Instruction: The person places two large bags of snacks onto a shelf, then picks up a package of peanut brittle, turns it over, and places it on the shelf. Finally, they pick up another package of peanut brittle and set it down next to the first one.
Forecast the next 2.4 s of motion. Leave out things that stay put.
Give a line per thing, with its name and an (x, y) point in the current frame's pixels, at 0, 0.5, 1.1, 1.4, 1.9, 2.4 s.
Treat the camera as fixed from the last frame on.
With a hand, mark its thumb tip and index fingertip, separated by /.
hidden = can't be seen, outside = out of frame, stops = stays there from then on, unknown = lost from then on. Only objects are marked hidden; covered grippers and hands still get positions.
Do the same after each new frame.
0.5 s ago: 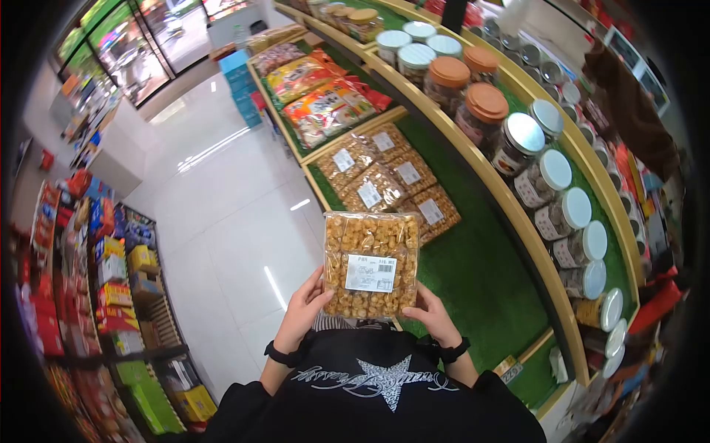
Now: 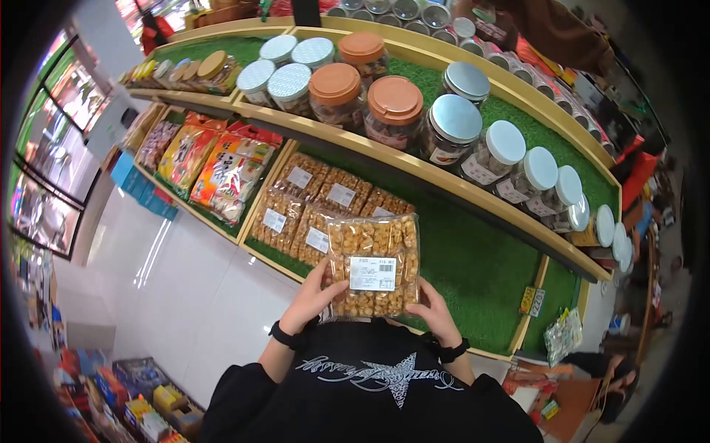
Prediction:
clear package of peanut brittle: (373, 267) (377, 265) (373, 250) (370, 247) (368, 251) (373, 252)
left hand: (348, 284)/(341, 261) (347, 273)/(351, 247) (357, 254)/(351, 245) (355, 253)/(347, 244) (355, 256)/(347, 248) (363, 266)/(363, 254)
right hand: (407, 308)/(411, 277) (392, 299)/(414, 283) (383, 273)/(396, 268) (382, 273)/(394, 264) (379, 271)/(394, 268) (404, 302)/(404, 298)

